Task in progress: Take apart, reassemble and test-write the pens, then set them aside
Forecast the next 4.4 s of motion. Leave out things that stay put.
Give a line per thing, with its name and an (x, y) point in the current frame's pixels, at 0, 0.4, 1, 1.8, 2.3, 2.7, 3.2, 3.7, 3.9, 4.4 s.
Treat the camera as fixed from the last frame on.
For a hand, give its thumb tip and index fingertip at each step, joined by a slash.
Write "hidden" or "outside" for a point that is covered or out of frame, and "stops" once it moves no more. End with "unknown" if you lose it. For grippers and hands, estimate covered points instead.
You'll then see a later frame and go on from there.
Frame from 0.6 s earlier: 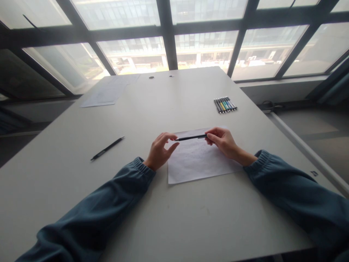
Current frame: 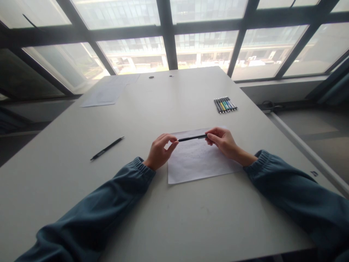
black pen barrel: (193, 138) (192, 139) (193, 137) (192, 139) (192, 140) (193, 137) (193, 138) (194, 137) (196, 136) (211, 128)
thin ink refill: hidden hidden hidden hidden hidden hidden hidden hidden (180, 140) (176, 131)
small conical pen tip: (177, 140) (177, 143) (177, 140) (177, 143) (177, 145) (177, 141) (177, 141) (179, 141) (177, 140) (168, 135)
left hand: (178, 143)/(176, 143) (177, 142)/(174, 151) (179, 144)/(179, 140) (177, 143)/(180, 141) (176, 142)/(180, 140) (181, 145)/(178, 138) (176, 142)/(181, 140) (180, 143)/(181, 141) (178, 142)/(179, 141) (170, 136)/(171, 136)
right hand: (207, 135)/(206, 135) (207, 136)/(206, 136) (208, 135)/(207, 135) (207, 136)/(206, 136) (207, 137)/(206, 137) (208, 135)/(207, 135) (208, 135)/(206, 135) (209, 133)/(208, 134) (211, 132)/(210, 133) (225, 126)/(223, 126)

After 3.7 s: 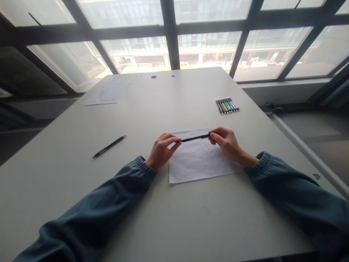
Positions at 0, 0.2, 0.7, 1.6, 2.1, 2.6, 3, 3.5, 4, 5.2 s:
black pen barrel: (196, 138) (197, 136) (212, 128) (198, 135) stops
thin ink refill: hidden (181, 140) (178, 131) (189, 145) (189, 145) (191, 146) (193, 143) (197, 141) stops
small conical pen tip: (180, 141) (178, 140) (169, 135) (180, 145) (180, 145) (182, 145) (180, 144) (178, 145) hidden (176, 143)
left hand: (181, 143)/(182, 141) (179, 141)/(181, 141) (171, 136)/(173, 136) (182, 146)/(183, 146) (182, 146)/(184, 146) (183, 146)/(184, 146) (182, 145)/(182, 145) (182, 145)/(182, 146) (178, 142)/(178, 142) (171, 142)/(177, 134)
right hand: (211, 134)/(210, 135) (213, 133)/(212, 134) (226, 127)/(224, 126) (211, 135)/(209, 135) (212, 133)/(210, 132) (202, 147)/(201, 148) (205, 143)/(204, 146) (208, 141)/(205, 143) (207, 139)/(208, 143) (216, 136)/(210, 129)

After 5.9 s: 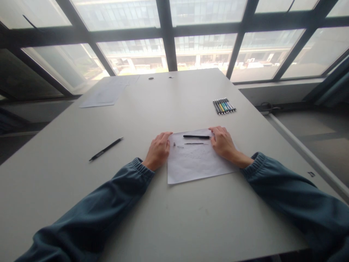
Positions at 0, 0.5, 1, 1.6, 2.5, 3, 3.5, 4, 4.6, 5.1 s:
small conical pen tip: (174, 145) (174, 145) (174, 145) (174, 145) (174, 145) (174, 145) (177, 141) (180, 143) (182, 145) (180, 148)
small metal spring: (181, 147) (181, 147) (181, 147) (181, 144) (183, 148) (186, 140) (186, 140) (183, 143) hidden hidden
left hand: (169, 142)/(174, 134) (176, 144)/(178, 136) (178, 147)/(179, 148) (177, 144)/(178, 145) (181, 148)/(182, 150) (174, 140)/(175, 138) (178, 143)/(178, 142) (180, 145)/(179, 144) (183, 148)/(183, 145) (180, 148)/(182, 149)
right hand: (214, 137)/(208, 130) (206, 139)/(203, 140) (204, 143)/(203, 146) (203, 143)/(203, 145) (199, 149)/(197, 151) (203, 142)/(201, 145) (203, 141)/(201, 144) (202, 144)/(200, 146) (201, 147)/(199, 150) (201, 145)/(199, 146)

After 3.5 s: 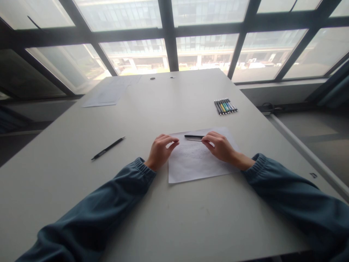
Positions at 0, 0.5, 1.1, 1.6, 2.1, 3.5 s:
thin ink refill: (195, 140) (192, 143) (192, 146) (191, 148) (191, 148) (184, 138)
small conical pen tip: (178, 141) (181, 144) (184, 145) (182, 148) (181, 148) (174, 140)
left hand: (179, 143)/(179, 142) (182, 145)/(180, 144) (184, 148)/(185, 145) (181, 148)/(183, 149) (181, 148)/(183, 149) (175, 141)/(176, 141)
right hand: (204, 142)/(202, 145) (203, 144)/(202, 147) (202, 148)/(201, 150) (202, 145)/(200, 146) (205, 141)/(200, 138) (210, 135)/(206, 135)

